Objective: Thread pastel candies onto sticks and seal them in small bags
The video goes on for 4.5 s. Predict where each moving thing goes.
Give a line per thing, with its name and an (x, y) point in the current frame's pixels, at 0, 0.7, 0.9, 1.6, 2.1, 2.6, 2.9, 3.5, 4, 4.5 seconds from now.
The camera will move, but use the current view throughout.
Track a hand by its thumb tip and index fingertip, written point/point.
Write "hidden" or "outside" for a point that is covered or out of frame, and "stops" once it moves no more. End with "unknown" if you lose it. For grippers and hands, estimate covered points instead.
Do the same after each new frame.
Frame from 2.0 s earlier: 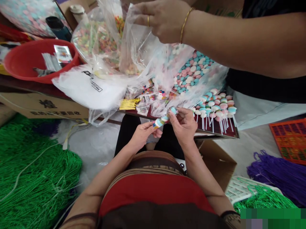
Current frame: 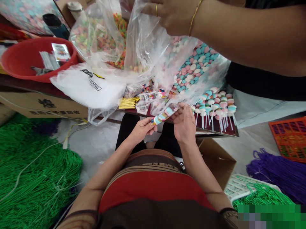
pastel candy skewer in clear wrapper: (164, 115) (169, 114) (170, 114) (146, 111) (147, 112) (146, 112) (146, 111) (151, 105) (151, 108) (162, 114)
left hand: (156, 123)/(158, 121) (161, 122)/(157, 119) (159, 124)/(157, 124) (149, 107)/(148, 108) (153, 114)/(151, 109) (151, 111)/(150, 110) (152, 112)/(150, 109) (161, 116)/(162, 122) (155, 114)/(161, 113) (167, 124)/(164, 128)
right hand: (183, 107)/(175, 106) (174, 107)/(171, 104) (175, 106)/(172, 104) (168, 116)/(166, 115) (161, 121)/(158, 119) (166, 119)/(164, 115) (162, 120)/(158, 118) (158, 124)/(156, 128) (157, 124)/(157, 130) (156, 128)/(154, 133)

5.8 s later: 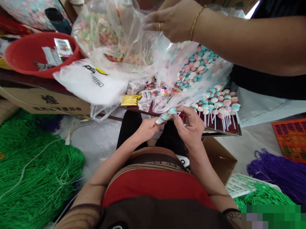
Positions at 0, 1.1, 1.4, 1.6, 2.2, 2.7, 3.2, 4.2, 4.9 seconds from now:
left hand: (163, 122)/(159, 128) (161, 122)/(157, 124) (160, 122)/(158, 122) (160, 121)/(158, 122) (156, 122)/(156, 120) (156, 122)/(155, 121) (152, 120)/(151, 120) (152, 120)/(151, 120) (155, 121)/(153, 123)
right hand: (174, 114)/(175, 109) (173, 110)/(179, 103) (173, 111)/(178, 103) (173, 111)/(178, 103) (174, 115)/(180, 111) (172, 119)/(172, 113) (173, 114)/(170, 114) (177, 113)/(173, 111) (178, 111)/(176, 111)

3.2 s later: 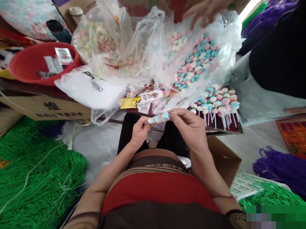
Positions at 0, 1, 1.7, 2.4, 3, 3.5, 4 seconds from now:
right hand: (171, 115)/(168, 115) (175, 114)/(171, 112) (176, 112)/(174, 112) (169, 117)/(166, 112) (170, 116)/(166, 109) (170, 115)/(165, 111) (169, 115)/(163, 113)

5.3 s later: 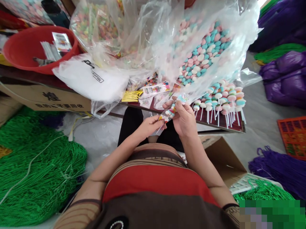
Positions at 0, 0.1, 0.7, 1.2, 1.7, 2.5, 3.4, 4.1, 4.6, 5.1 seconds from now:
pastel candy skewer in clear wrapper: (172, 109) (172, 110) (171, 114) (169, 109) (130, 91) (126, 85) (137, 75) (147, 82) (150, 84) (163, 96)
gold twist tie: hidden hidden hidden hidden hidden (142, 91) (147, 91) (147, 98) (148, 98) (156, 109)
left hand: (167, 118)/(164, 122) (167, 117)/(165, 117) (175, 127)/(170, 132) (167, 118)/(164, 126) (133, 99)/(136, 106) (129, 91)/(132, 96) (140, 88)/(141, 95) (145, 96)/(145, 102) unknown
right hand: (176, 100)/(171, 97) (177, 100)/(171, 98) (176, 113)/(167, 103) (170, 109)/(169, 104) (142, 91)/(141, 90) (148, 88)/(146, 88) (150, 88)/(150, 86) (152, 100)/(151, 104) (152, 100)/(150, 103) (155, 106)/(153, 103)

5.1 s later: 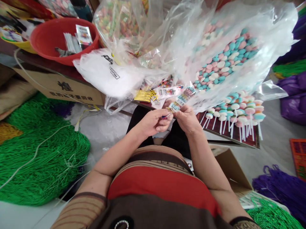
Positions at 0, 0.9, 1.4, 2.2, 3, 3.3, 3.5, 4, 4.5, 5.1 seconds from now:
pastel candy skewer in clear wrapper: (181, 101) (176, 90) (175, 91) (169, 93) (180, 93) (165, 111) (192, 96) (169, 108) (212, 144) hidden
gold twist tie: (172, 112) (170, 102) (169, 103) (165, 103) (167, 102) (167, 106) (167, 108) (168, 116) hidden hidden
left hand: (173, 111)/(167, 118) (171, 102)/(168, 111) (170, 101)/(167, 109) (163, 102)/(163, 109) (164, 103)/(166, 105) (171, 101)/(168, 97) (162, 93)/(173, 113) (166, 97)/(171, 117) (189, 145)/(198, 149) (171, 90)/(171, 89)
right hand: (172, 109)/(168, 106) (173, 104)/(170, 106) (172, 106)/(171, 108) (169, 105)/(161, 101) (167, 103)/(170, 108) (168, 106)/(171, 110) (184, 98)/(182, 103) (177, 112)/(173, 117) (220, 138)/(212, 140) (212, 157)/(209, 155)

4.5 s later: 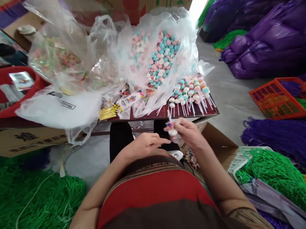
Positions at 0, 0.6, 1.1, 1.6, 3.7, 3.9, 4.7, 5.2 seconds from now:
small clear printed candy bag: (131, 99) (131, 99) (136, 95) (140, 93) (145, 121) (146, 118) (145, 110) (141, 108)
left hand: (159, 141)/(169, 141) (133, 99)/(133, 98) (131, 95)/(132, 97) (136, 93)/(139, 94) (141, 117)/(144, 122) (143, 116)/(145, 120) (139, 109)/(137, 112) (136, 108)/(135, 111)
right hand: (174, 125)/(174, 128) (191, 140)/(189, 139) (182, 137)/(178, 136) (161, 106)/(161, 96) (153, 115)/(156, 119) (152, 108)/(158, 118) (185, 94)/(181, 95) (168, 94)/(170, 88)

